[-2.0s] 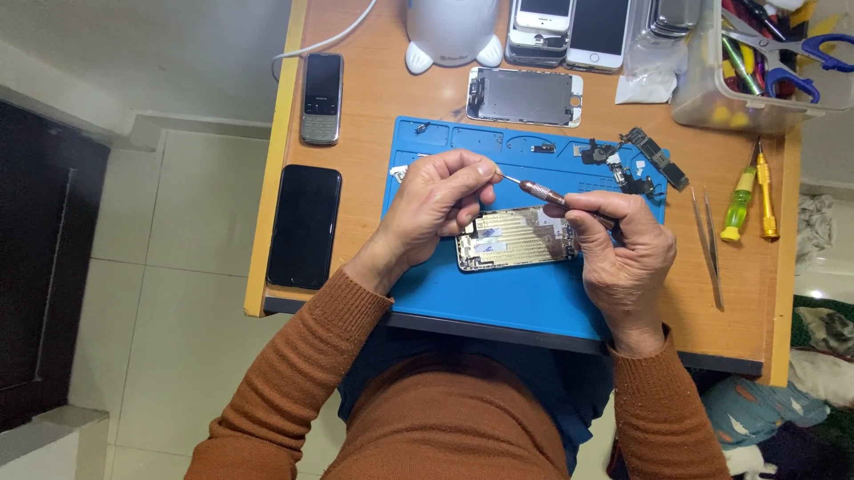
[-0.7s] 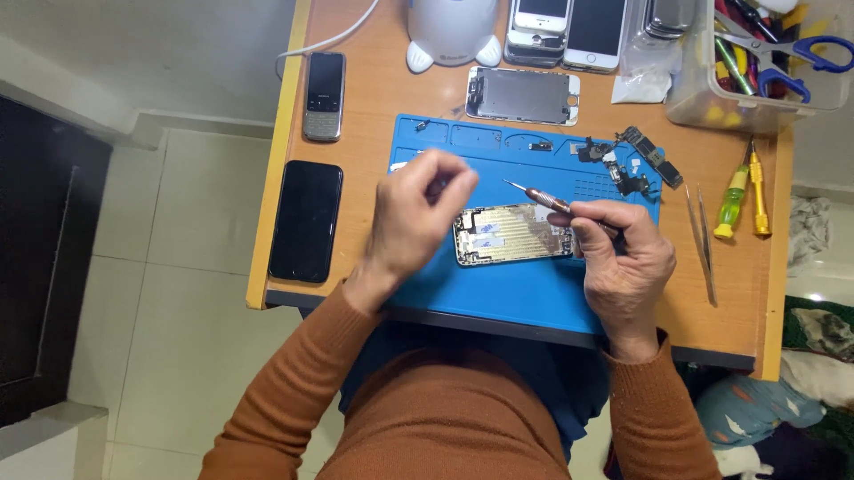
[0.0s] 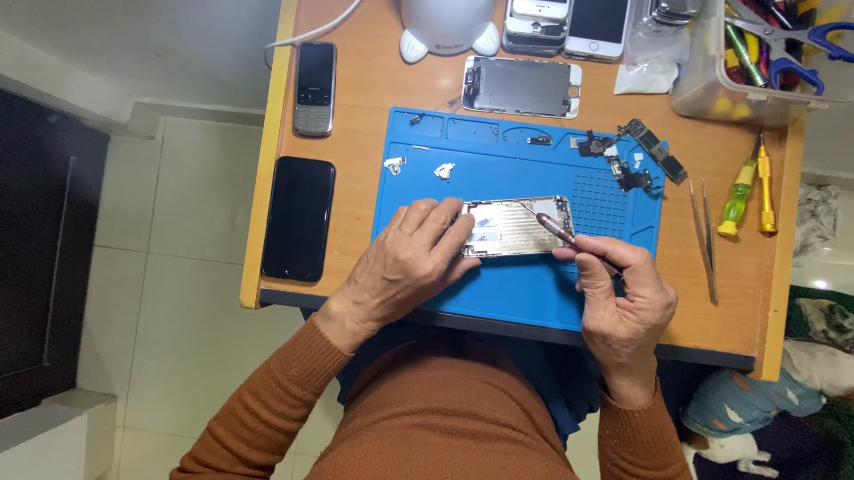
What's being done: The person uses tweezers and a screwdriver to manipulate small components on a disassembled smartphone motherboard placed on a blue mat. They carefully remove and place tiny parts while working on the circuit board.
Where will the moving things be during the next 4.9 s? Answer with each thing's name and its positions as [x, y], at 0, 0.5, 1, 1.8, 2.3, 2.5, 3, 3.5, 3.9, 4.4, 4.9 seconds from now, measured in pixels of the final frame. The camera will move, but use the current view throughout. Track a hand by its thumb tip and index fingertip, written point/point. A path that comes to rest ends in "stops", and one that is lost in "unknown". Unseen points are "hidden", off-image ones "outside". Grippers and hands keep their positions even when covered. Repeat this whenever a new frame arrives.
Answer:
copper-brown precision screwdriver: [568, 239] [535, 230] [530, 226] [519, 226] [519, 228] [519, 228] [513, 225] stops
open metal smartphone chassis: [514, 227] [518, 216] [517, 214] [518, 211] stops
right hand: [581, 250]/[580, 241] [544, 244]/[545, 234] [538, 236]/[537, 228] [526, 236]/[525, 231] [528, 237]/[527, 229] [527, 236]/[526, 228] [512, 238]/[518, 231] [520, 237]/[521, 231] [522, 230]/[533, 244] [518, 227]/[537, 245] [521, 229]/[542, 244]

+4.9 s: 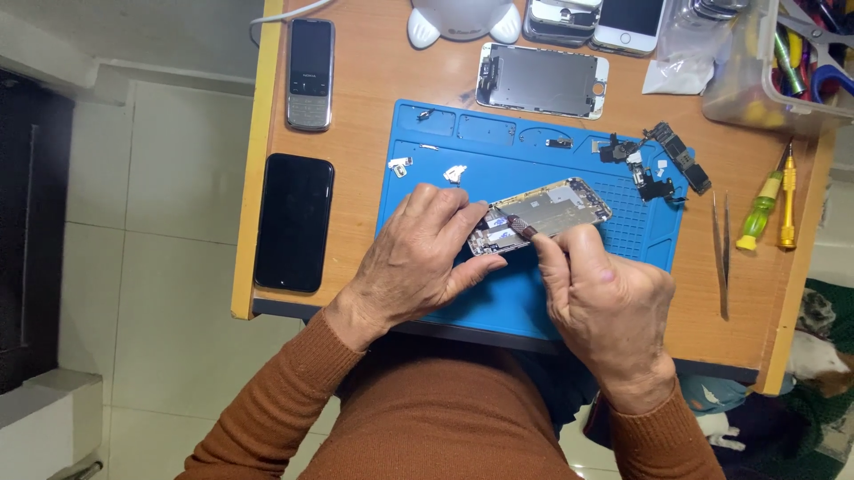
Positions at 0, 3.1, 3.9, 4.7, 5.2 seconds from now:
copper-brown precision screwdriver: [530, 233] [659, 240] [638, 283] [648, 268] [650, 263]
open metal smartphone chassis: [539, 216] [538, 219] [532, 238] [534, 227] [538, 228]
right hand: [540, 242]/[560, 257] [696, 244]/[680, 239] [667, 288]/[647, 279] [672, 287]/[666, 270] [668, 275]/[655, 257]

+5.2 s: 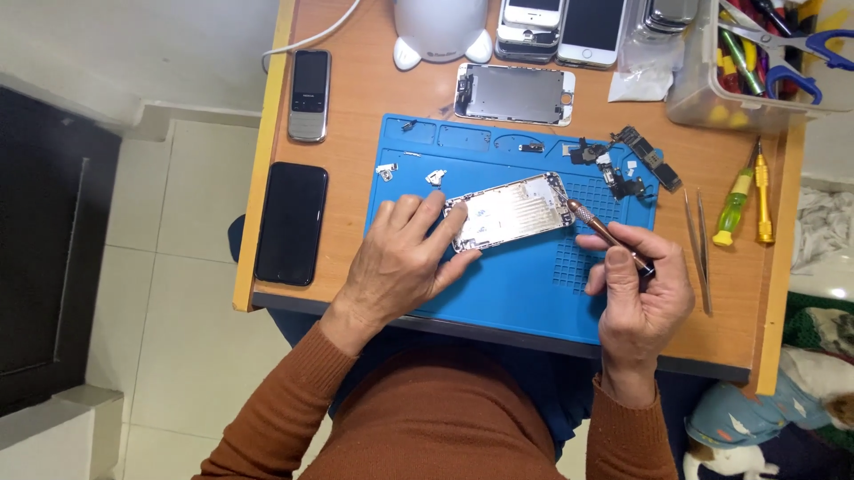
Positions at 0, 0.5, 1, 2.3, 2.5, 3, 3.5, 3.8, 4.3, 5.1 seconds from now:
copper-brown precision screwdriver: [604, 235] [617, 222] [607, 220] [592, 235] [592, 234] [596, 233] [593, 232] [576, 200] [560, 200] [572, 200]
open metal smartphone chassis: [510, 212] [507, 212] [488, 230] [499, 231] [502, 233] [507, 229] [507, 227] [511, 230] stops
left hand: [479, 252]/[466, 209] [463, 245]/[466, 222] [434, 242]/[438, 252] [471, 256]/[456, 211] [473, 258]/[446, 227] [469, 260]/[443, 233] [475, 264]/[459, 215] [474, 264]/[469, 220] [450, 223]/[458, 213] [487, 157]/[494, 158]
right hand: [619, 243]/[610, 229] [629, 230]/[624, 213] [619, 231]/[617, 219] [604, 244]/[602, 232] [603, 242]/[602, 230] [610, 241]/[608, 231] [605, 240]/[602, 228] [583, 205]/[583, 196] [571, 204]/[564, 196] [590, 206]/[582, 194]

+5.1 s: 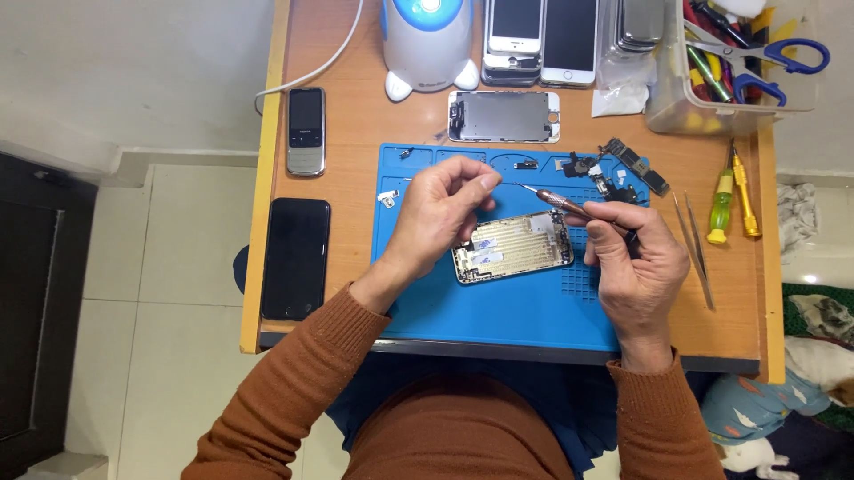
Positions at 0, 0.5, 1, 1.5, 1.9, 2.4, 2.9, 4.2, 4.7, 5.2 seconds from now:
copper-brown precision screwdriver: [576, 209] [569, 214] [568, 214] [567, 216] [562, 218] [562, 217] [563, 218] [532, 256] [518, 252] [508, 253]
open metal smartphone chassis: [512, 247] [512, 247] [512, 247] [512, 247] [512, 247] [512, 247] [512, 247] [511, 240] [516, 231] [516, 230]
left hand: [490, 175]/[495, 176] [493, 179]/[507, 187] [497, 179]/[503, 189] [498, 179]/[504, 190] [494, 177]/[503, 191] [496, 178]/[504, 192] [497, 179]/[504, 193] [478, 274]/[465, 235] stops
right hand: [595, 214]/[585, 203] [590, 220]/[584, 212] [584, 222]/[581, 211] [583, 224]/[582, 214] [577, 229]/[578, 218] [577, 228]/[580, 216] [578, 228]/[580, 218] [546, 269]/[540, 256] [527, 261]/[523, 250] [518, 264]/[513, 254]

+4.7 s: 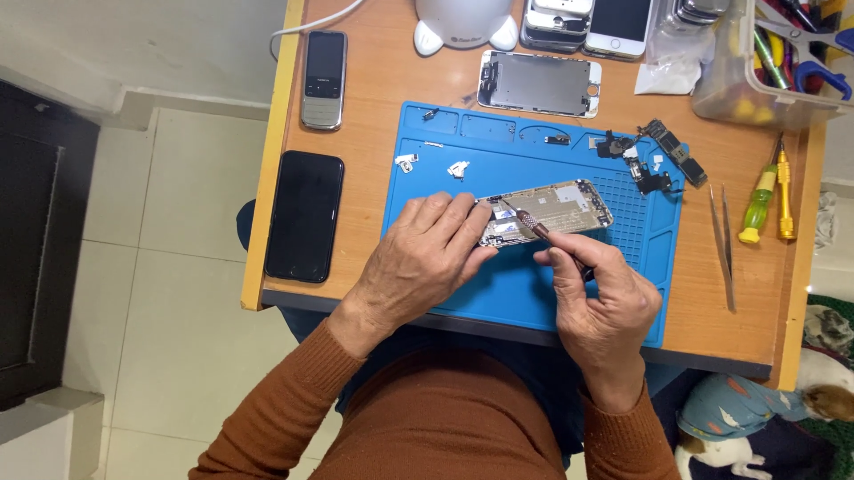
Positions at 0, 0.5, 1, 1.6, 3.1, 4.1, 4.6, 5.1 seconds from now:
copper-brown precision screwdriver: [546, 236] [534, 237] [531, 236] [529, 235] [517, 241] [516, 239] [519, 239] [648, 248]
right hand: [554, 247]/[551, 234] [544, 249]/[539, 238] [541, 246]/[537, 235] [541, 247]/[534, 233] [522, 250]/[532, 260] [519, 249]/[529, 262] [529, 246]/[532, 261] [652, 265]/[640, 250]

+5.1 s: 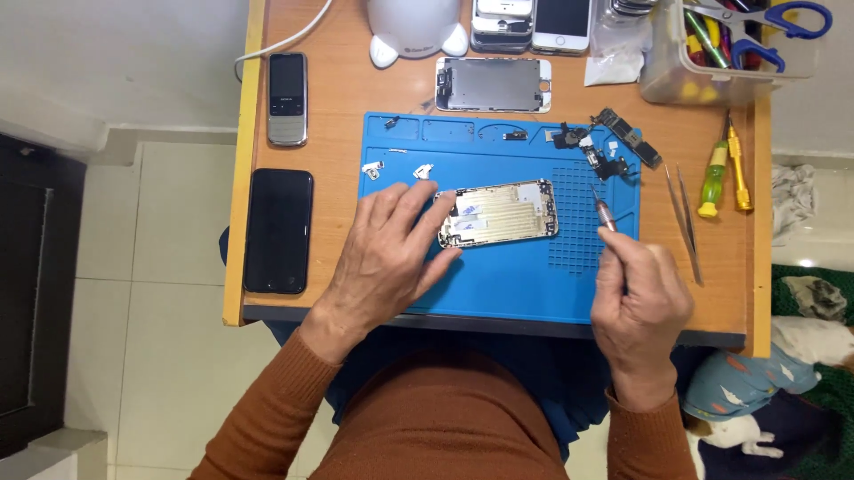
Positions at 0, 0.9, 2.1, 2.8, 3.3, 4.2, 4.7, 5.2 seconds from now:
copper-brown precision screwdriver: [610, 229] [588, 232] [585, 225] [584, 225] [580, 229] [565, 235] [593, 240] [642, 243]
left hand: [458, 247]/[456, 196] [468, 247]/[464, 191] [465, 244]/[467, 193] [473, 247]/[458, 205] [467, 238]/[450, 219] [463, 244]/[459, 229] [455, 228]/[457, 233] [462, 232]/[462, 233]
right hand: [615, 246]/[602, 232] [576, 251]/[575, 234] [574, 247]/[571, 232] [589, 253]/[575, 231] [588, 252]/[580, 224] [689, 260]/[690, 252] [589, 262]/[602, 276] [662, 264]/[682, 273]

